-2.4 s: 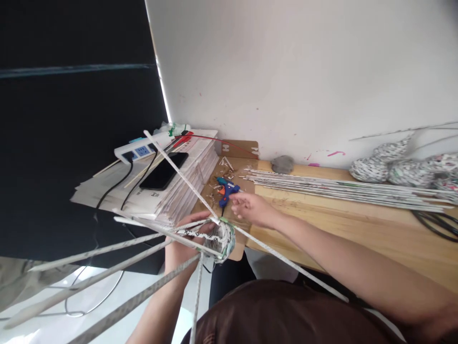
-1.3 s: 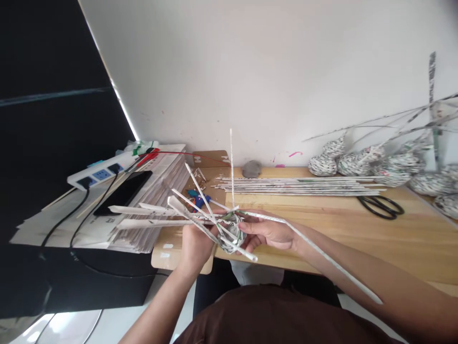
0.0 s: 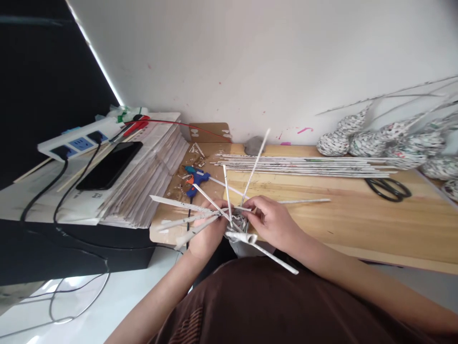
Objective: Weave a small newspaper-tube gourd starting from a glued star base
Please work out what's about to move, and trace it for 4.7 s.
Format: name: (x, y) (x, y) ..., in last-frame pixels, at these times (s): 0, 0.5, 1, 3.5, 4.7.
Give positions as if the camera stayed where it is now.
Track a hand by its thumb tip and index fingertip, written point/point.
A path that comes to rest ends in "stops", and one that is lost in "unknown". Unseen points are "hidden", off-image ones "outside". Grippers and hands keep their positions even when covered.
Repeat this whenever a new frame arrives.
left hand: (228, 210)/(230, 210) (226, 220)/(227, 208) (228, 223)/(229, 211) (228, 218)/(231, 217) (226, 219)/(233, 213)
right hand: (247, 212)/(245, 211) (249, 215)/(251, 215) (251, 218)/(251, 216) (249, 222)/(247, 220) (240, 217)/(237, 218)

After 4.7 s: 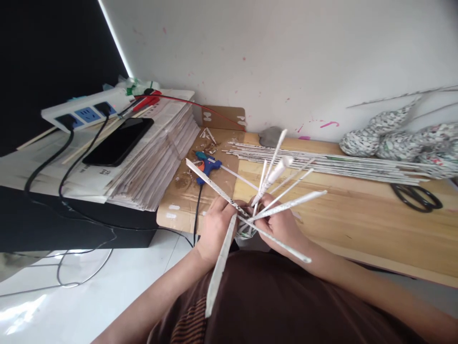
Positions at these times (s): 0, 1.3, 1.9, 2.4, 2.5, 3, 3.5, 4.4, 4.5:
partly woven newspaper gourd with spokes: (245, 222) (246, 227) (248, 226) (247, 228) (247, 228) (247, 230) (251, 230) stops
left hand: (238, 210)/(246, 206) (243, 216)/(245, 212) (243, 216)/(253, 215) (241, 215)/(253, 217) (243, 217)/(253, 217) (242, 218)/(253, 218) (247, 217)/(250, 224) stops
right hand: (254, 211)/(251, 211) (252, 218)/(250, 214) (263, 214)/(254, 202) (259, 214)/(256, 216) (260, 213)/(256, 215) (261, 211)/(261, 217) (261, 213)/(262, 217) (254, 217)/(259, 227) (257, 217)/(260, 226)

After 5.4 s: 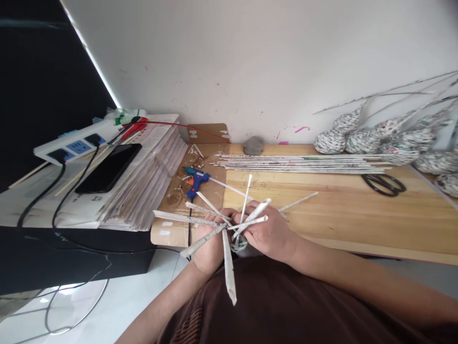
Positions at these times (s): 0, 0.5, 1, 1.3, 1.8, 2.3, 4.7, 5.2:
partly woven newspaper gourd with spokes: (235, 234) (234, 237) (237, 237) (236, 236) (235, 236) (234, 236) (204, 238) (176, 243)
left hand: (229, 219)/(236, 217) (232, 221)/(235, 220) (232, 221)/(237, 223) (230, 221)/(236, 223) (230, 221)/(231, 219) (230, 220)/(234, 219) (200, 221)/(202, 221) (172, 222)/(174, 221)
right hand: (237, 224)/(237, 226) (240, 224)/(236, 220) (254, 220)/(244, 218) (256, 218)/(246, 216) (251, 225)/(247, 224) (244, 230)/(244, 222) (231, 247)/(222, 240) (209, 200)/(212, 206)

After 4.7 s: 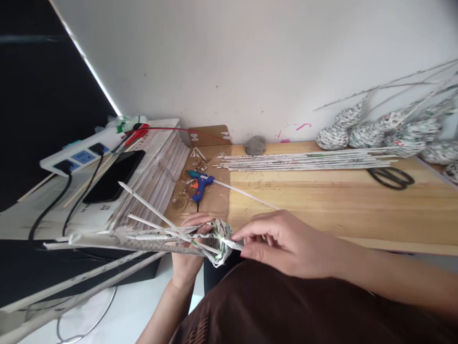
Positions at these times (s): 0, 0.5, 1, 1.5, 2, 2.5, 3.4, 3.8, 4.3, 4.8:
partly woven newspaper gourd with spokes: (215, 242) (187, 247) (182, 248) (182, 254) (183, 241) (193, 235) (194, 237) (193, 239) (194, 239) (159, 256)
blue hot glue gun: (202, 182) (202, 182) (211, 183) (225, 185) (245, 188) (254, 204) (248, 220) (247, 218) (243, 226) (240, 188)
left hand: (209, 224)/(211, 224) (181, 227)/(183, 226) (175, 230)/(174, 227) (178, 234)/(177, 230) (177, 221)/(177, 217) (188, 215)/(189, 213) (193, 217)/(194, 214) (193, 218)/(194, 215) (186, 222)/(192, 217) (154, 232)/(155, 229)
right hand: (243, 250)/(233, 243) (215, 202)/(218, 209) unknown

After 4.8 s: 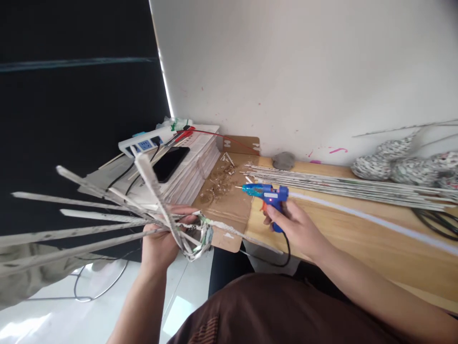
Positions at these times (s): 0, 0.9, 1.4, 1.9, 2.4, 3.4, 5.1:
partly woven newspaper gourd with spokes: (195, 236) (187, 244) (199, 237) (213, 232) (226, 227) (233, 223) (241, 231)
blue hot glue gun: (270, 196) (230, 186) (234, 189) stops
long rolled newspaper tube: hidden hidden hidden hidden hidden (353, 192) (393, 195)
left hand: (194, 215)/(195, 213) (184, 226)/(188, 226) (197, 218)/(200, 217) (212, 217)/(212, 213) (228, 211)/(227, 207) (235, 205)/(233, 201) (240, 215)/(239, 208)
right hand: (268, 206)/(265, 206) (222, 191)/(223, 196) (225, 203)/(228, 211) (273, 179)/(272, 182) (278, 180)/(273, 179) (281, 183)/(277, 185) (280, 214)/(279, 218)

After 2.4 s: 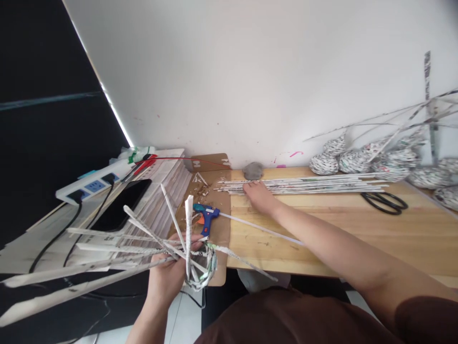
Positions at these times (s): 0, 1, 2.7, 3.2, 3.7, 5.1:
partly woven newspaper gourd with spokes: (199, 264) (207, 256) (216, 264) (220, 270) (225, 270) (231, 257)
long rolled newspaper tube: hidden (310, 195) (333, 199) (336, 202) (339, 208) (345, 220)
left hand: (199, 244)/(198, 239) (206, 235)/(205, 230) (212, 246)/(211, 237) (217, 249)/(220, 243) (218, 247)/(225, 244) (222, 237)/(225, 234)
right hand: (250, 192)/(246, 192) (249, 199)/(247, 201) (247, 239)/(247, 242) (245, 242)/(243, 246) (243, 246)/(238, 244) (248, 253)/(246, 254)

